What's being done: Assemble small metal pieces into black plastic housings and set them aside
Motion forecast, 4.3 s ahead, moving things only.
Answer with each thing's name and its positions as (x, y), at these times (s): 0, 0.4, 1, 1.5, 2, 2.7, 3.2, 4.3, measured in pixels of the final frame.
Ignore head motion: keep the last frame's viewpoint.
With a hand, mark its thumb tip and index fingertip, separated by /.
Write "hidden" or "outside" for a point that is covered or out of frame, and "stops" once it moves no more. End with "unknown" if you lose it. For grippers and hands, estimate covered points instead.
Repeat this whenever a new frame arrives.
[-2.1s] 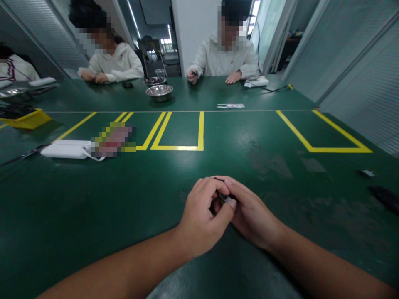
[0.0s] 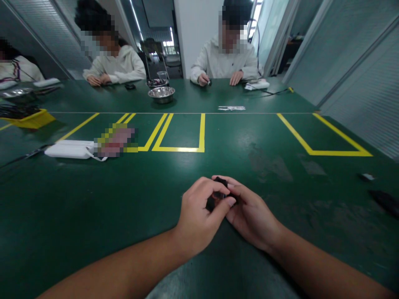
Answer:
black plastic housing with metal strip: (224, 190) (223, 191) (228, 197) (228, 198) (228, 195) (226, 189) (227, 189) (227, 193)
left hand: (230, 198)/(230, 196) (228, 198)/(227, 193) (222, 195)/(229, 186) (221, 192)/(234, 186) (222, 192)/(230, 183) (220, 193)/(222, 187) (223, 191)/(226, 187) (219, 194)/(223, 191)

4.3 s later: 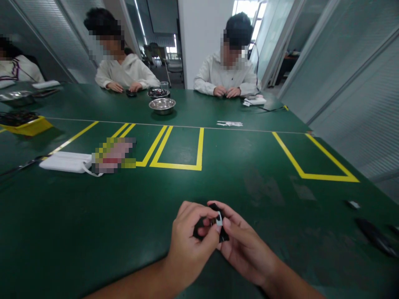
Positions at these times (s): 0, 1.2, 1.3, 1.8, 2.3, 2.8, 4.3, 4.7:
black plastic housing with metal strip: (221, 223) (221, 230) (222, 232) (223, 228) (226, 222) (219, 229) (59, 195) (47, 198)
small metal piece: (219, 219) (222, 216) (222, 216) (221, 211) (216, 211) hidden hidden hidden
left hand: (214, 223)/(217, 220) (216, 219)/(223, 214) (217, 220)/(221, 214) (215, 216)/(221, 208) (214, 210)/(219, 201) (227, 224)/(231, 208) (77, 197)/(72, 194) (65, 199)/(54, 201)
right hand: (223, 221)/(212, 204) (224, 219)/(219, 198) (224, 221)/(219, 198) (222, 217)/(221, 194) (217, 216)/(224, 191) (216, 224)/(216, 200) (205, 242)/(198, 246) (203, 244)/(197, 249)

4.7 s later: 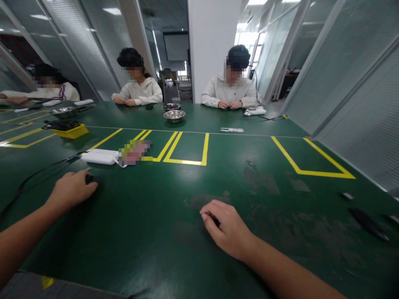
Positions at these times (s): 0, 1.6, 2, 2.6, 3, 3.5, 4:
black plastic housing with metal strip: (87, 179) (73, 194) (76, 189) (74, 194) (72, 198) (70, 203) (70, 203)
left hand: (100, 181)/(92, 182) (83, 193)/(79, 188) (89, 187)/(82, 186) (76, 187)/(75, 185) (83, 195)/(78, 187) (133, 186)/(133, 183) (204, 185)/(196, 199)
right hand: (206, 215)/(201, 220) (204, 221)/(199, 224) stops

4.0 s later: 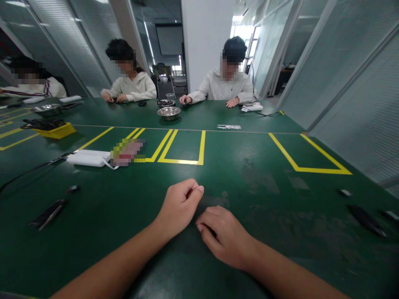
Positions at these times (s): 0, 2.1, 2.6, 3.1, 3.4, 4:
black plastic housing shell: (366, 220) hidden hidden hidden hidden (339, 188)
left hand: (201, 187)/(192, 202) (199, 204)/(196, 209) stops
right hand: (201, 228)/(198, 231) (338, 197)/(337, 201) unknown

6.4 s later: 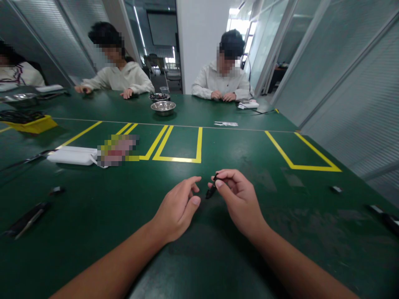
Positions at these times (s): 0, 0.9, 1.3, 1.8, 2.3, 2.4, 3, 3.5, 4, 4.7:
black plastic housing shell: (212, 186) (205, 191) (205, 192) (206, 194) (203, 195) (203, 195) (202, 197) (201, 200) (201, 200) (203, 198)
left hand: (197, 196)/(201, 180) (204, 202)/(208, 187) (204, 202)/(208, 190) (208, 206)/(210, 194) (205, 205)/(206, 196) (204, 205)/(206, 196) (204, 204)/(206, 195) (202, 205)/(202, 202) (202, 206)/(200, 205) (208, 206)/(207, 197)
right hand: (216, 180)/(218, 178) (215, 186)/(218, 186) (215, 188)/(217, 187) (214, 190)/(216, 190) (216, 193)/(214, 193) (216, 194)/(213, 193) (218, 199)/(213, 197) (216, 203)/(214, 205) (215, 202)/(213, 203) (217, 197)/(214, 195)

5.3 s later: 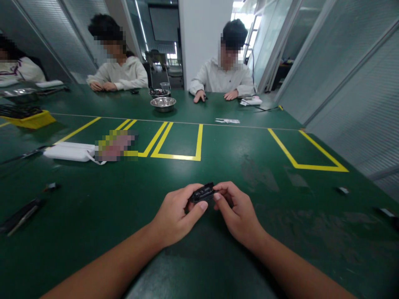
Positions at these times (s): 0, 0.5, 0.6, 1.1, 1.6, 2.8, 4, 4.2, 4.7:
black plastic housing shell: (202, 194) (201, 197) (202, 198) (203, 200) (203, 200) (206, 203) stops
left hand: (204, 203)/(206, 191) (205, 203)/(206, 192) (205, 205)/(207, 193) (207, 208)/(209, 198) (207, 206)/(208, 200) (209, 212)/(210, 199) (209, 215)/(210, 201) stops
right hand: (216, 195)/(213, 191) (213, 199)/(209, 194) (213, 200)/(208, 195) (214, 201)/(208, 196) (214, 201)/(209, 194) (216, 204)/(208, 198) (215, 207)/(206, 202) stops

